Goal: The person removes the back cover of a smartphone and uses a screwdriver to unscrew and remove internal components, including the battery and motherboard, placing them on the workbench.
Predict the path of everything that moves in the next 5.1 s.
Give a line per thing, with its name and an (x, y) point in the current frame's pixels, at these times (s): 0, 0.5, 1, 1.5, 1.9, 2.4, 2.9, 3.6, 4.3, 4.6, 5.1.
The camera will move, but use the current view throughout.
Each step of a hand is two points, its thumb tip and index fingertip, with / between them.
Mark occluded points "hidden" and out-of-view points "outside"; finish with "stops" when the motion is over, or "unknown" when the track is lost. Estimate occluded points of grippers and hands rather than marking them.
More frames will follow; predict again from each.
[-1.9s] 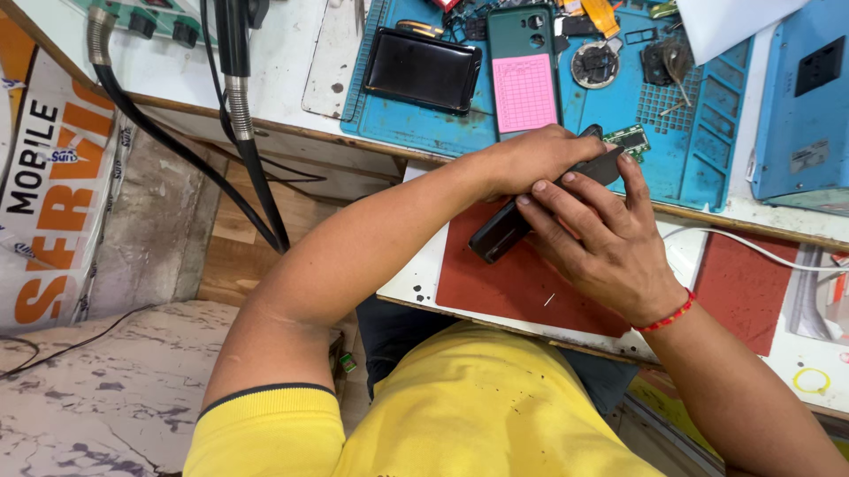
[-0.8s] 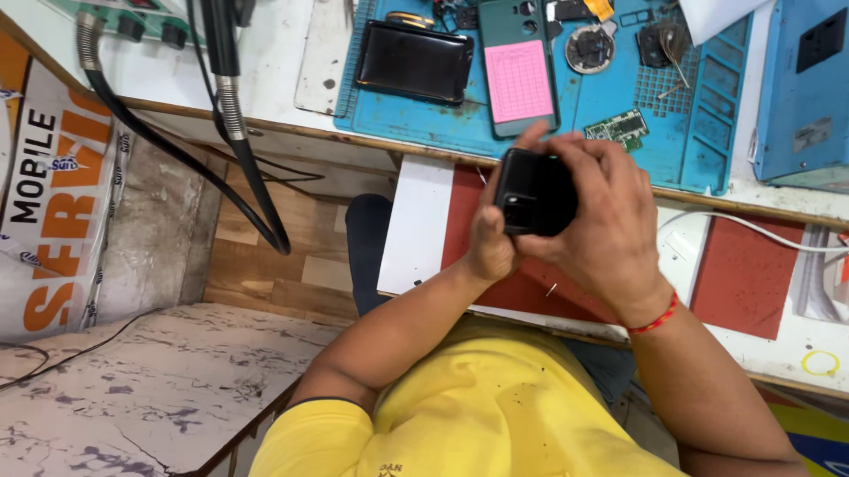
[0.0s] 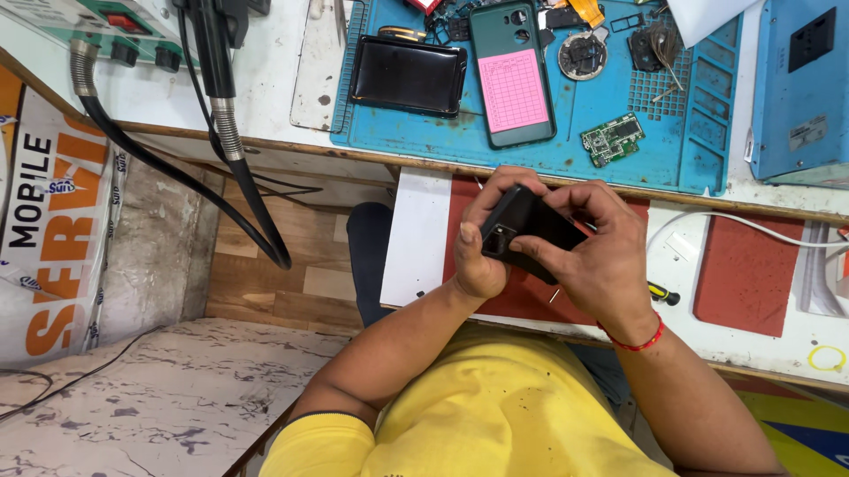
black smartphone body: (533, 232) (537, 221) (532, 220) (550, 228) (553, 224) (554, 222) (527, 194) (531, 197) (526, 218) (514, 205) (542, 193)
phone back cover, black with grey inside: (539, 237) (542, 230) (539, 236) (551, 245) (553, 242) (552, 240) (541, 256) (513, 269) (601, 260) (534, 204) (602, 206)
black camera lens cover: (497, 240) (505, 221) (507, 215) hidden hidden hidden (502, 203) (488, 207) (504, 274) (541, 262) (549, 245)
left hand: (463, 227)/(536, 198) (460, 198)/(551, 176) (466, 173)/(548, 166) (501, 165)/(576, 176) (506, 159)/(576, 172) (514, 152)/(580, 170) (450, 179)/(535, 147) (437, 181)/(516, 159) (504, 230)/(518, 202) (530, 217)/(521, 189) (545, 205)/(528, 188)
right hand: (511, 240)/(547, 201) (520, 223)/(543, 189) (530, 221)/(537, 187) (537, 207)/(542, 189) (543, 213)/(546, 205) (553, 222)/(557, 199) (529, 270)/(530, 236) (522, 304)/(515, 260) (602, 257)/(579, 252) (662, 222)/(662, 168) (594, 217)/(575, 202)

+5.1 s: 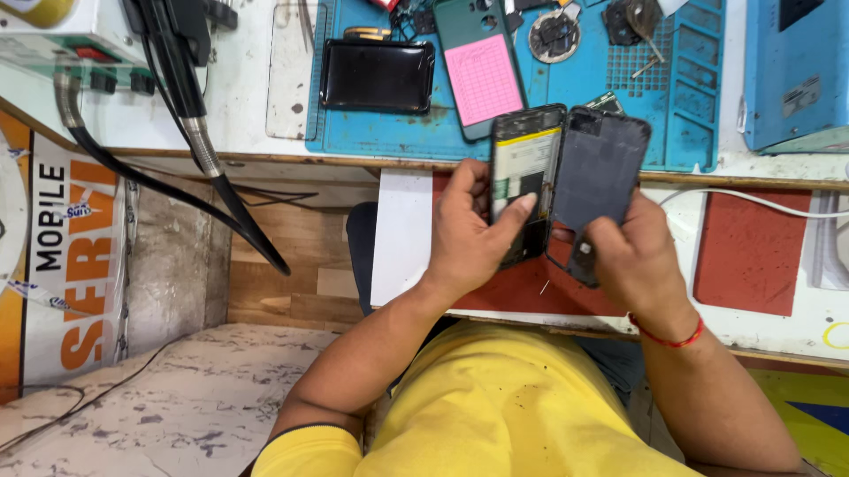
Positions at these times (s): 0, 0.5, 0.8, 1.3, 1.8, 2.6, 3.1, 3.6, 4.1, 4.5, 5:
black smartphone body: (524, 186) (504, 213) (503, 212) (497, 198) (488, 175) (488, 164) (510, 259) (534, 250) (534, 242) stops
phone back cover, black with grey inside: (596, 193) (595, 210) (602, 209) (587, 187) (614, 164) (669, 137) (682, 122) (673, 125) stops
yellow and black screwdriver: (622, 267) (622, 267) (622, 267) (622, 267) (622, 267) (622, 267) (622, 267) (659, 271) (571, 243) (477, 243) (475, 244)
black camera lens cover: (535, 238) (529, 272) (533, 276) (528, 257) (527, 233) (523, 223) (465, 277) (474, 266) (484, 255) stops
teal and purple pry tool: (580, 214) (580, 214) (580, 214) (580, 214) (580, 214) (580, 214) (580, 214) (620, 216) (601, 204) hidden hidden
left hand: (528, 198)/(510, 182) (514, 203)/(528, 185) (510, 197)/(525, 183) (512, 183)/(523, 167) (497, 158)/(507, 146) (497, 148)/(507, 135) (529, 275)/(543, 237) (521, 292)/(542, 219) (499, 284)/(496, 196) (492, 284)/(471, 196) (493, 281)/(473, 195)
right hand: (580, 207)/(561, 192) (571, 208)/(560, 196) (584, 206)/(570, 194) (571, 213)/(560, 202) (586, 176)/(569, 180) (647, 152)/(631, 146) (710, 131)/(755, 76) (661, 284)/(671, 275) (622, 239)/(622, 231) (543, 219)/(546, 212) (547, 223)/(549, 218)

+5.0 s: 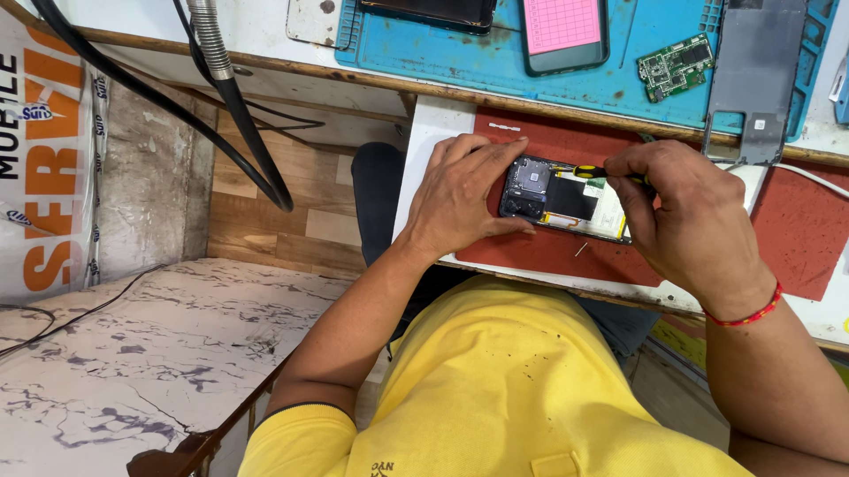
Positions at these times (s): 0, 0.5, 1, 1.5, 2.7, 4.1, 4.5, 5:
yellow and black screwdriver: (605, 172) (607, 172) (592, 181) (602, 199) (648, 150) outside (838, 212) (626, 176)
left hand: (529, 238)/(523, 137) (529, 236)/(524, 138) (539, 234)/(534, 142) (539, 243)/(533, 155) (544, 176)/(545, 162) (736, 76)/(741, 68) (613, 128)/(601, 113) (550, 235)/(529, 176)
right hand: (614, 174)/(621, 168) (616, 176)/(619, 169) (593, 176)/(599, 160) (568, 158)/(597, 134) (610, 160)/(621, 136) (798, 220)/(825, 236) (758, 208)/(787, 217) (615, 170)/(640, 176)

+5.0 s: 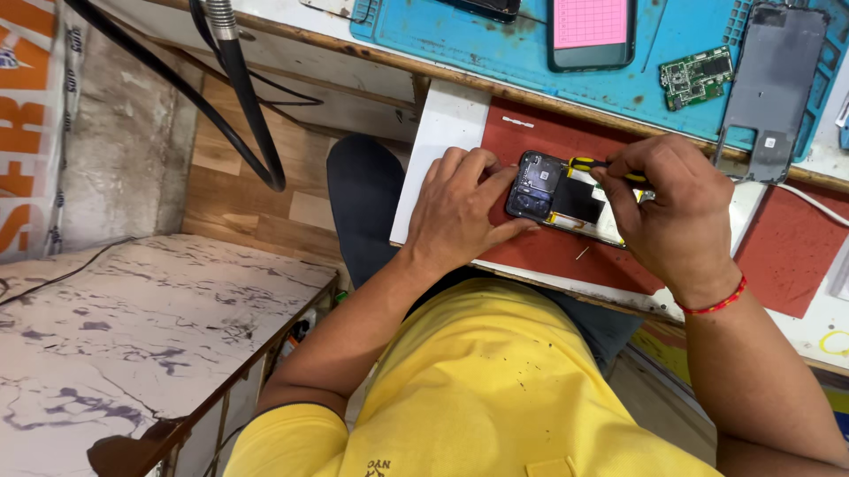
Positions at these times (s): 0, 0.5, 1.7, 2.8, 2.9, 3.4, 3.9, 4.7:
yellow and black screwdriver: (610, 170) (601, 165) (558, 148) (562, 141) (561, 145) (606, 144) (658, 179) (683, 249)
left hand: (528, 232)/(512, 171) (530, 233)/(513, 174) (531, 238)/(517, 155) (522, 177)/(522, 158) (522, 179)/(521, 160) (523, 171)/(525, 157) (524, 157)/(523, 157) (518, 163)/(524, 152)
right hand: (596, 171)/(620, 179) (582, 165)/(603, 164) (533, 145)/(551, 114) (563, 147)/(568, 124) (573, 140)/(575, 118) (606, 156)/(623, 132) (661, 190)/(697, 179) (686, 260)/(715, 271)

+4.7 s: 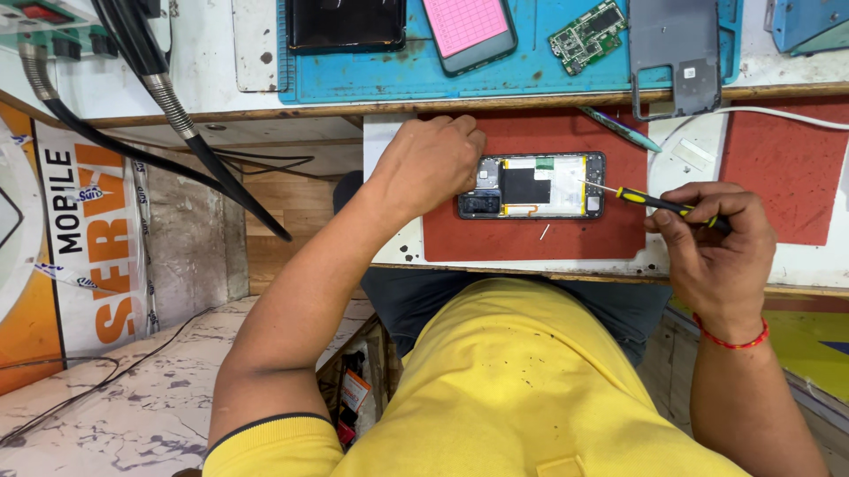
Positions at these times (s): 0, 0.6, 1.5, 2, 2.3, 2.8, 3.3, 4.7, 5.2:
yellow and black screwdriver: (658, 203) (664, 209) (526, 159) (528, 183) (539, 185) (561, 160) (571, 148) (650, 207) (535, 186)
black camera lens cover: (480, 204) (480, 204) (480, 204) (480, 204) (489, 205) (499, 204) (496, 204) (674, 17) (674, 17)
left hand: (465, 162)/(466, 151) (631, 42)/(620, 35) (487, 231)/(456, 179) (481, 232)/(462, 190) (486, 225)/(470, 186) (490, 220)/(474, 176) (490, 218)/(472, 179) (590, 34)/(588, 8) (476, 230)/(459, 173)
right hand: (665, 213)/(697, 217) (669, 222)/(703, 229) (513, 146)/(566, 116) (519, 170)/(569, 160) (528, 175)/(581, 170) (568, 135)/(621, 123) (581, 114)/(633, 101) (653, 193)/(720, 198) (527, 173)/(573, 167)

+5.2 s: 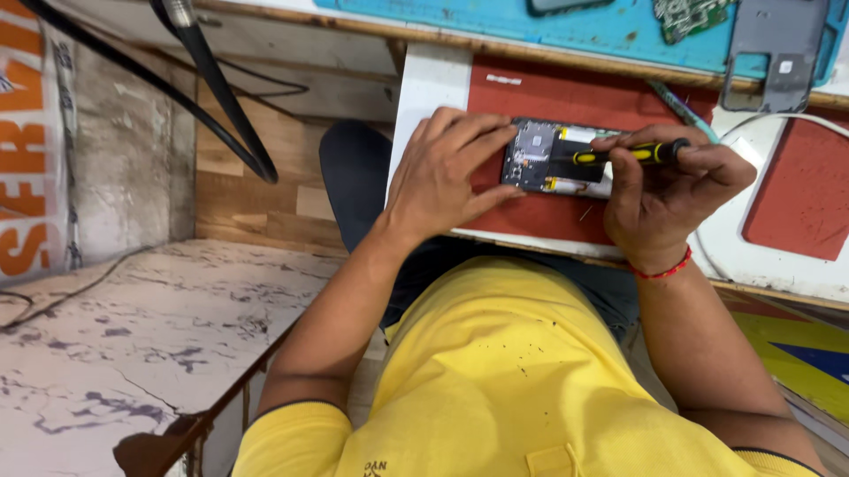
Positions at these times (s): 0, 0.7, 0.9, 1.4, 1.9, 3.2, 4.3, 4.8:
yellow and black screwdriver: (621, 155) (605, 152) (607, 156) (611, 154) (609, 133) (570, 170) (658, 159) (730, 208)
right hand: (609, 139)/(680, 137) (584, 124)/(646, 90) (599, 126)/(656, 105) (614, 145)/(664, 140) (585, 142)/(607, 129) (581, 177)/(587, 150) (662, 169)/(686, 151) (727, 212)/(762, 219)

